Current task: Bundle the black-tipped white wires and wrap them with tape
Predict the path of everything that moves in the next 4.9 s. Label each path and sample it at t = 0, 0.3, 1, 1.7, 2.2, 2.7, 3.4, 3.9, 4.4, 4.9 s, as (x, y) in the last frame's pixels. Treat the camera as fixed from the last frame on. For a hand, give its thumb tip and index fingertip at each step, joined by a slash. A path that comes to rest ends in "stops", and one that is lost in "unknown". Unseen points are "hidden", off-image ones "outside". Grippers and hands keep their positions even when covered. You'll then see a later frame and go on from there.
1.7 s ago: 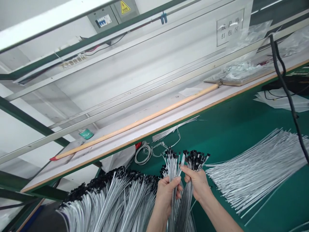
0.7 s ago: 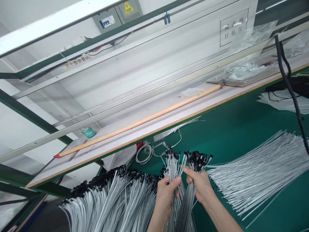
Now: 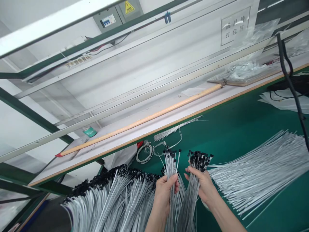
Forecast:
left hand: (178, 173)/(177, 180) (183, 176)/(181, 186) (177, 171)/(181, 179) (184, 174)/(186, 182) (178, 171)/(181, 179) (182, 174)/(184, 179) (179, 171)/(181, 177) (180, 173)/(180, 176) (182, 174)/(185, 177) (181, 174)/(181, 178)
right hand: (187, 165)/(190, 167) (182, 166)/(184, 168) (186, 165)/(188, 165) (181, 167)/(186, 171) (185, 166)/(188, 169) (180, 168)/(184, 171) (183, 166)/(188, 172) (183, 167)/(186, 171) (183, 166)/(189, 176) (186, 167)/(190, 169)

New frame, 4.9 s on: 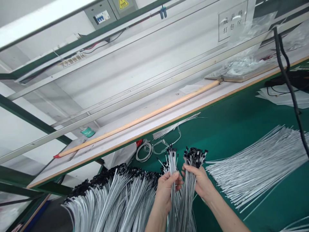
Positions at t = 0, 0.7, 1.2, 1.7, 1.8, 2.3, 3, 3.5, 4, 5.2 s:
small bunch of black-tipped white wires: (173, 193) (177, 193) (175, 193) (176, 193) (175, 193) (180, 191) (177, 193) (176, 193) (178, 192) (175, 191)

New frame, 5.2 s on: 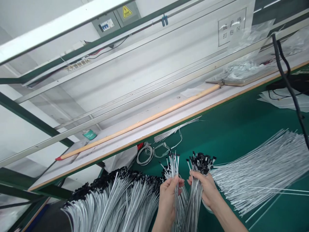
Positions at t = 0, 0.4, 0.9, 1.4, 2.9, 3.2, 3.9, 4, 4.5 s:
large bundle of black-tipped white wires: (195, 203) (191, 203) (191, 204) (203, 219) hidden hidden hidden hidden hidden
small bunch of black-tipped white wires: (176, 197) (179, 197) (181, 198) (148, 201) outside hidden hidden hidden hidden
left hand: (178, 173)/(182, 181) (184, 176)/(186, 185) (186, 177)/(189, 185) (153, 164)/(153, 170) (165, 172)/(161, 167) (164, 230)/(179, 172) unknown
right hand: (189, 170)/(192, 174) (184, 169)/(185, 170) (183, 168)/(190, 177) (201, 175)/(207, 179) unknown

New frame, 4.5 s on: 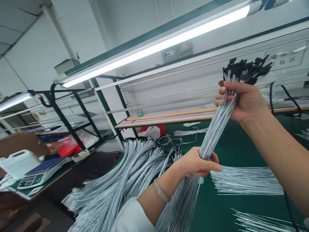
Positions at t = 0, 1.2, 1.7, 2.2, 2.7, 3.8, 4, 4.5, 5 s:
large bundle of black-tipped white wires: (209, 145) (138, 173) (158, 177) (147, 166) (172, 151) (179, 156) stops
left hand: (222, 167)/(215, 163) (156, 177)/(157, 173) (155, 197)/(157, 195) (146, 158)/(147, 151) (180, 146)/(177, 156) (195, 167)/(191, 147) (193, 167)/(190, 148) (193, 165)/(192, 153) (191, 161)/(190, 160)
right hand: (224, 85)/(223, 84) (166, 173)/(164, 172) (174, 182)/(173, 185) (165, 186)/(171, 194) (176, 183)/(180, 186) (183, 198)/(186, 181) (183, 197)/(188, 179) (183, 200)/(184, 185) (183, 198)/(185, 185)

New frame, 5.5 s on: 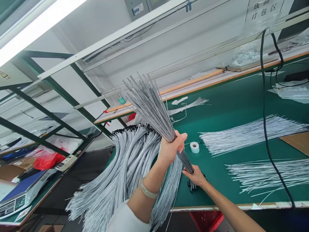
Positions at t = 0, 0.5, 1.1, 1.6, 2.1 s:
left hand: (186, 134)/(179, 145) (185, 130)/(177, 143) (188, 133)/(183, 140) (192, 132)/(188, 139) (183, 125)/(178, 139)
right hand: (183, 170)/(185, 173) (185, 178)/(184, 162) (186, 178)/(186, 165) (189, 173)/(188, 174) (188, 174)/(188, 172)

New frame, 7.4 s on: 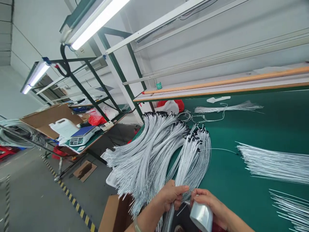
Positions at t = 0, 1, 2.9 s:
large bundle of black-tipped white wires: (178, 190) (179, 184) (223, 204)
roll of clear tape: (201, 216) (189, 204) (201, 211)
left hand: (189, 182)/(179, 187) (181, 178)/(187, 188) (206, 210)/(183, 192)
right hand: (194, 199)/(194, 199) (179, 187)/(184, 183) (205, 212)/(196, 199)

